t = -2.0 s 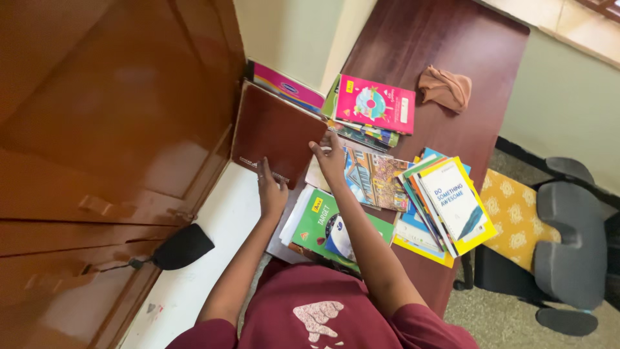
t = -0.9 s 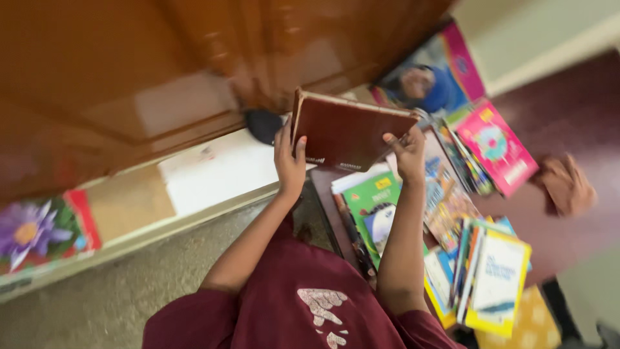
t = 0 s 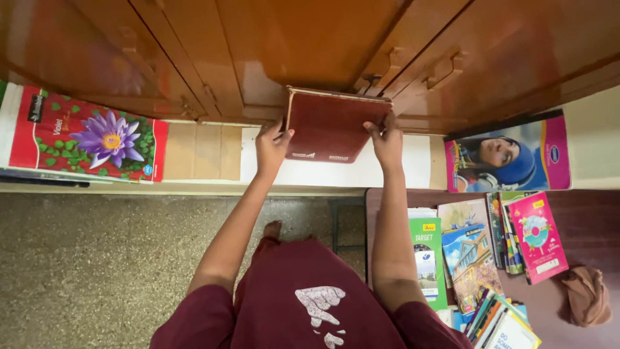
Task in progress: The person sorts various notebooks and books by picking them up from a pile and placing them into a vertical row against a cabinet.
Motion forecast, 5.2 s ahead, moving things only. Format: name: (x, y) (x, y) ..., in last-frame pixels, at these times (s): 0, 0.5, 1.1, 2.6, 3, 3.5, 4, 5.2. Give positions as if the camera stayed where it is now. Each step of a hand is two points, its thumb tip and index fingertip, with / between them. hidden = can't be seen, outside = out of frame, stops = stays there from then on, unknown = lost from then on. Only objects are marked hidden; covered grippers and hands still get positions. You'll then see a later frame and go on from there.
dark brown hardcover book: (331, 124) (332, 128) (334, 125) (329, 124) (309, 118) stops
pink notebook with donut picture: (538, 237) (538, 237) (538, 237) (538, 237) (538, 237) (538, 237) (538, 237) (517, 254)
left hand: (291, 130)/(283, 116) (296, 134)/(287, 124) (297, 136)/(288, 121) (301, 141)/(294, 123) (411, 177)/(423, 166) (524, 261)/(545, 261) (561, 265)/(579, 267) (558, 251)/(551, 241)
right hand: (365, 124)/(378, 121) (369, 121)/(382, 122) (365, 128)/(377, 119) (375, 134)/(389, 118) (437, 181)/(451, 169) (534, 285)/(550, 280) (552, 277)/(565, 278) (560, 296)/(557, 292)

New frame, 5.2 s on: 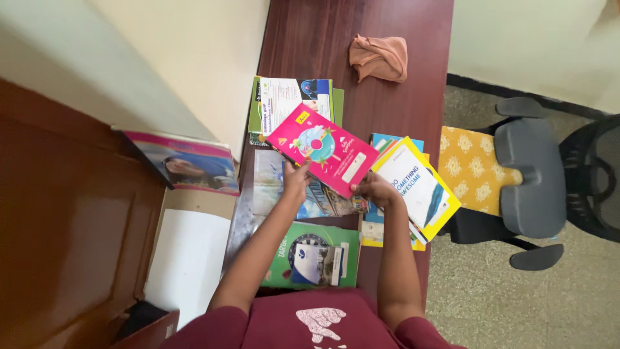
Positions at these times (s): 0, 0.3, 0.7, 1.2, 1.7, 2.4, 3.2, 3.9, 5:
pink notebook with donut picture: (322, 150) (334, 156) (316, 187) (211, 194) (198, 182) (195, 183) (185, 167) stops
white "Do Something Awesome" notebook: (415, 186) (415, 186) (415, 186) (415, 186) (415, 186) (415, 186) (415, 186) (408, 170) (364, 167)
left hand: (309, 161)/(301, 155) (315, 181)/(308, 165) (273, 230)/(271, 209) (156, 243)/(129, 226) (173, 238)/(126, 227) (174, 239)/(127, 224) (302, 206)/(299, 181) (407, 183)/(416, 156) (358, 181)/(359, 160)
right hand: (350, 187)/(349, 177) (373, 186)/(373, 179) (326, 225)/(324, 205) (214, 243)/(215, 238) (200, 228)/(205, 218) (199, 227)/(217, 223) (312, 197)/(321, 175) (418, 167)/(441, 150) (364, 170)/(380, 153)

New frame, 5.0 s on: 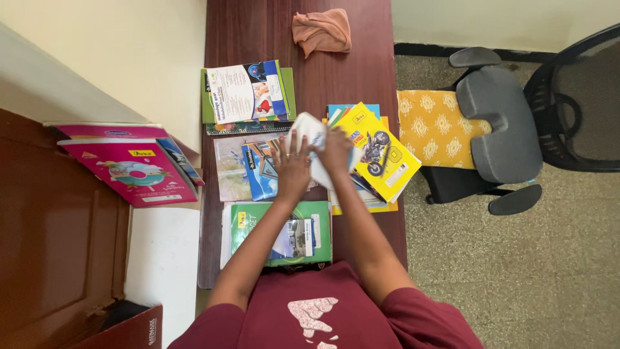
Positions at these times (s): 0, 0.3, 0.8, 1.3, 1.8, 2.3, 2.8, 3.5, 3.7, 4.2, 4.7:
white "Do Something Awesome" notebook: (322, 147) (266, 168) (261, 171) stops
yellow motorcycle notebook: (376, 151) (376, 151) (370, 137) (367, 141) (358, 145) (355, 140) (324, 134) (168, 206) (144, 220) (128, 216) (116, 213)
left hand: (307, 158)/(305, 137) (316, 154)/(313, 132) (368, 164)/(373, 141) (364, 164)/(359, 138) (356, 154)/(342, 126) (345, 145)/(325, 130) (301, 139)/(293, 119) (125, 242)/(88, 233) (102, 255)/(57, 248) (98, 253)/(53, 247) (93, 252)/(50, 245)
right hand: (315, 147)/(327, 128) (323, 134)/(331, 119) (365, 137)/(388, 119) (370, 134)/(391, 121) (369, 134)/(384, 128) (368, 130)/(379, 125) (344, 149)/(345, 137) (196, 229)/(198, 219) (167, 241)/(167, 233) (144, 237)/(146, 228) (132, 238)/(138, 229)

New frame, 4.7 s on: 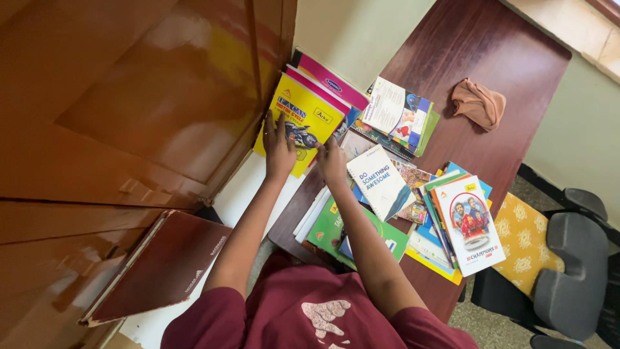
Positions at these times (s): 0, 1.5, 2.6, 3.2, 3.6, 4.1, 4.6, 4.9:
yellow motorcycle notebook: (297, 126) (304, 122) (319, 98) stops
white Champions notebook with footballers: (470, 225) (470, 225) (470, 225) (505, 184) (498, 183) (490, 177) (490, 155) (458, 136)
left hand: (292, 137)/(281, 113) (291, 142)/(278, 116) (450, 151)/(464, 131) (500, 182)/(520, 167) (485, 185)/(496, 170) (481, 181)/(484, 154) (469, 149)/(483, 125) (430, 133)/(434, 107)
right hand: (318, 143)/(324, 141) (314, 157)/(318, 149) (457, 149)/(475, 131) (498, 181)/(524, 169) (486, 186)/(525, 177) (487, 172)/(521, 180) (503, 164)/(506, 167) (472, 145)/(478, 141)

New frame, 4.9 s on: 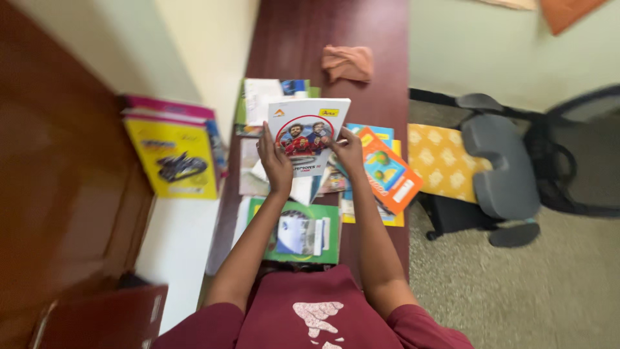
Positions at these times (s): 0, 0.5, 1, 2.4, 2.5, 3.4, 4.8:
white Champions notebook with footballers: (304, 138) (202, 194) (168, 194) (165, 187) (165, 188) (165, 186) (159, 146)
orange football notebook: (386, 171) (386, 171) (386, 171) (386, 171) (386, 171) (386, 171) (365, 168)
left hand: (277, 147)/(264, 124) (165, 223)/(133, 208) (136, 218)/(102, 202) (183, 237)/(141, 212) (183, 237)/(142, 211) (178, 228)/(148, 212) (350, 152)/(352, 129)
right hand: (323, 139)/(328, 133) (220, 198)/(227, 192) (183, 207)/(192, 206) (169, 201)/(159, 182) (169, 200)/(160, 182) (170, 205)/(158, 187) (356, 148)/(381, 130)

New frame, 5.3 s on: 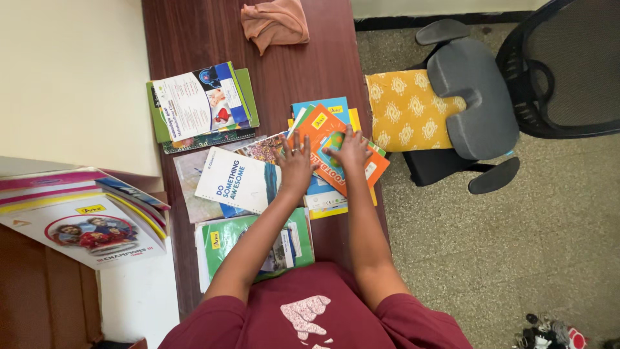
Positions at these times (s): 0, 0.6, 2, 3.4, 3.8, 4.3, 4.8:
orange football notebook: (335, 150) (317, 163) (118, 321) (0, 348) outside outside outside
left hand: (318, 167)/(306, 136) (306, 160)/(290, 136) (113, 270)/(70, 256) (75, 302)/(22, 303) (113, 300)/(53, 303) stops
right hand: (322, 152)/(350, 124) (322, 151)/(349, 151) (190, 251)/(186, 239) (98, 276)/(104, 257) (65, 297)/(65, 284) (23, 315)/outside (28, 310)/outside

